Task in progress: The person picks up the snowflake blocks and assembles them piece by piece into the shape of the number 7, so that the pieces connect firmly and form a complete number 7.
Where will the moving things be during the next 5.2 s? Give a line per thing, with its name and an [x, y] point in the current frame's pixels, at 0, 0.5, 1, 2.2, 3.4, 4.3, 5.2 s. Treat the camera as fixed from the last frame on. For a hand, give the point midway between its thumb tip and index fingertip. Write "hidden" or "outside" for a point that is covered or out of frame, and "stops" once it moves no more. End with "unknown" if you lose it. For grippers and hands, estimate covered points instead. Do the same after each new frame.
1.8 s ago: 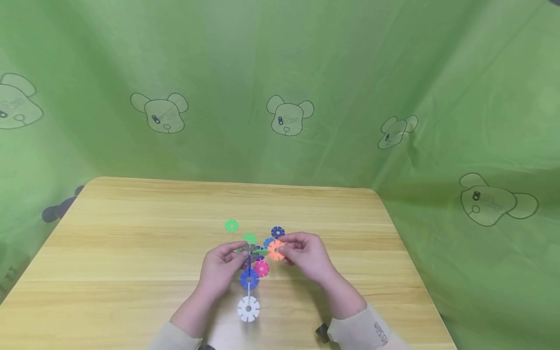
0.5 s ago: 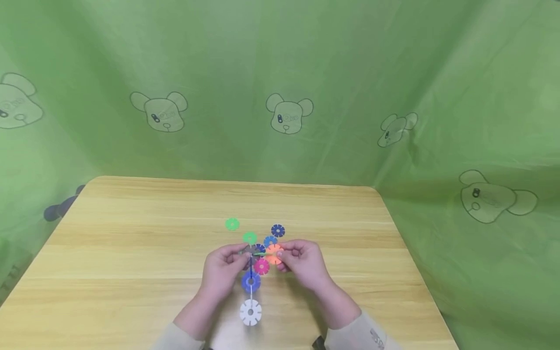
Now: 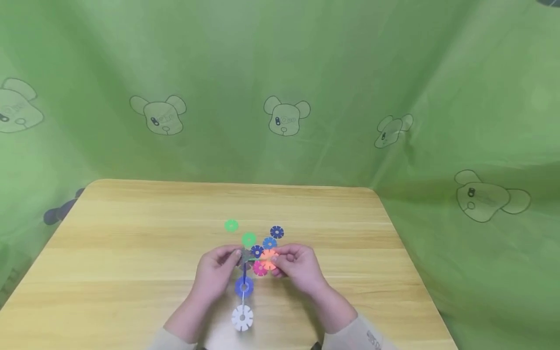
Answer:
multicolored snowflake block assembly: [244, 287] [242, 290] [225, 277] [225, 282] [227, 286] stops
orange snowflake block: [270, 259] [264, 260] [242, 245] [244, 251] [248, 256] [253, 256] [256, 257]
pink snowflake block: [260, 267] [260, 267] [260, 267] [261, 267] [270, 260] [269, 254] [268, 253]
left hand: [259, 248] [268, 259] [249, 246] [250, 252] [254, 256] [258, 255] [262, 254]
right hand: [287, 254] [283, 254] [283, 252] [277, 266] [288, 259] [289, 253] [285, 253]

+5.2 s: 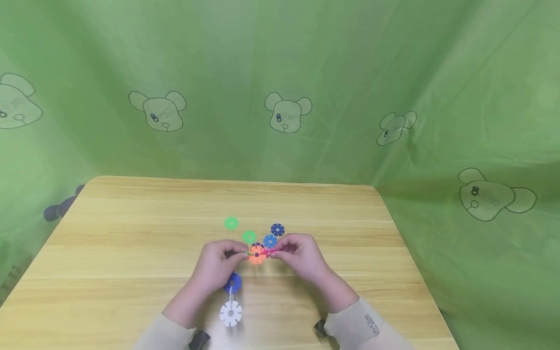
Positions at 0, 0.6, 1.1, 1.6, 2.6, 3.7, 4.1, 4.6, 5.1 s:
multicolored snowflake block assembly: [232, 283] [235, 288] [228, 301] [217, 304] stops
orange snowflake block: [256, 255] [257, 259] [253, 269] [243, 274] stops
pink snowflake block: [269, 252] [266, 255] [261, 264] [251, 266] stops
dark blue snowflake block: [277, 229] [277, 229] [277, 229] [277, 229] [277, 229] [281, 233] [276, 241] [268, 256] [264, 260]
left hand: [262, 252] [265, 256] [272, 263] [263, 266] [259, 265] stops
right hand: [286, 251] [285, 254] [278, 262] [298, 234] [291, 227] [297, 231] [292, 238] [284, 251] [280, 255]

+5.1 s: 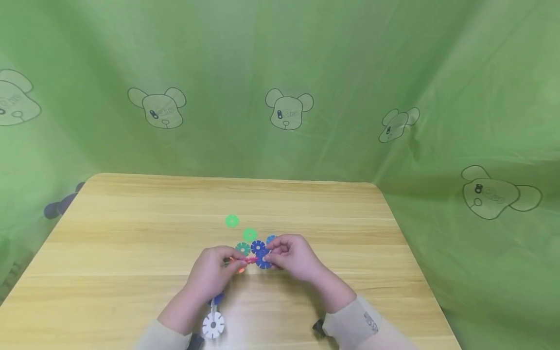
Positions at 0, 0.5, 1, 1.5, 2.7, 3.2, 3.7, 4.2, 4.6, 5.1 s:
multicolored snowflake block assembly: [217, 298] [216, 306] [214, 310] [210, 314] [209, 312] [208, 310] stops
dark blue snowflake block: [264, 259] [265, 260] [261, 261] [257, 262] [253, 267] [252, 266] stops
light blue snowflake block: [271, 239] [271, 239] [271, 239] [271, 239] [273, 241] [275, 241] [276, 244] [279, 245] [272, 250] [270, 255]
right hand: [281, 253] [282, 253] [278, 254] [293, 232] [288, 239] [290, 240] [293, 241] [296, 242] [292, 247] [287, 252]

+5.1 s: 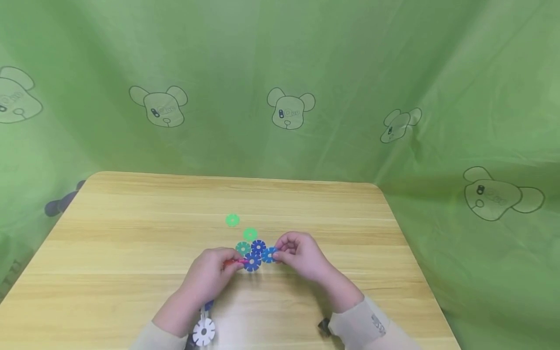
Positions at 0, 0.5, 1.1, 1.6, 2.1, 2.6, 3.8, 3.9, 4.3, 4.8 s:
multicolored snowflake block assembly: [208, 305] [209, 305] [210, 307] [208, 313] [199, 315] [203, 310] [199, 315] stops
dark blue snowflake block: [252, 262] [253, 262] [252, 264] [249, 271] [239, 267] [239, 259] [240, 264] stops
light blue snowflake block: [270, 255] [268, 257] [266, 259] [259, 265] [251, 260] [250, 251] [250, 257] stops
dark blue snowflake block: [258, 247] [258, 247] [258, 247] [258, 247] [258, 247] [258, 245] [265, 253] [266, 254] stops
right hand: [288, 252] [285, 255] [281, 259] [278, 264] [285, 242] [273, 244] [282, 251] [283, 252] [287, 251] [288, 249]

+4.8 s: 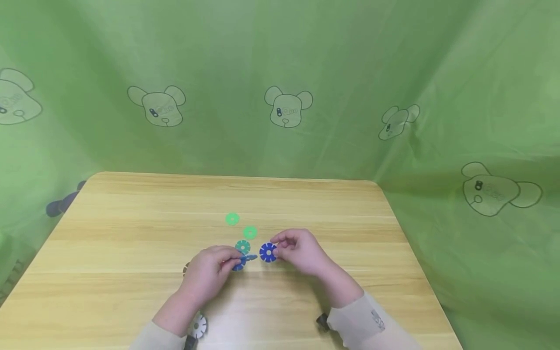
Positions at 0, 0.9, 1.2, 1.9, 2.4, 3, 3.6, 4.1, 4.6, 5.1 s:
multicolored snowflake block assembly: [200, 313] [202, 314] [203, 317] [190, 279] [187, 278] [177, 276] stops
light blue snowflake block: [250, 258] [250, 258] [250, 258] [249, 257] [246, 258] [235, 255] stops
dark blue snowflake block: [269, 253] [264, 255] [264, 255] [262, 254] [257, 255] [247, 253] stops
right hand: [287, 247] [282, 250] [282, 250] [280, 251] [277, 249] [275, 238] [262, 242] [259, 248] [263, 248] [269, 241]

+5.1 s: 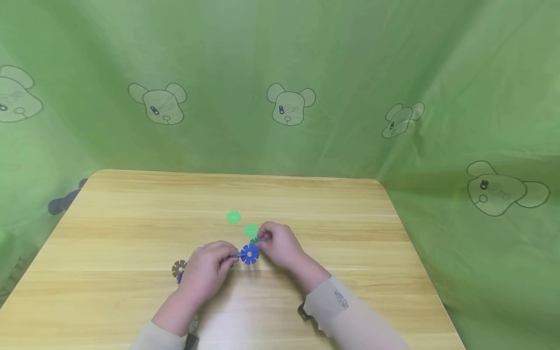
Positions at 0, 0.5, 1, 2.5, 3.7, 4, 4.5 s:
teal green snowflake block: [255, 242] [265, 242] [268, 248] [259, 246] stops
right hand: [271, 240] [282, 238] [284, 244] [283, 240] [265, 229] stops

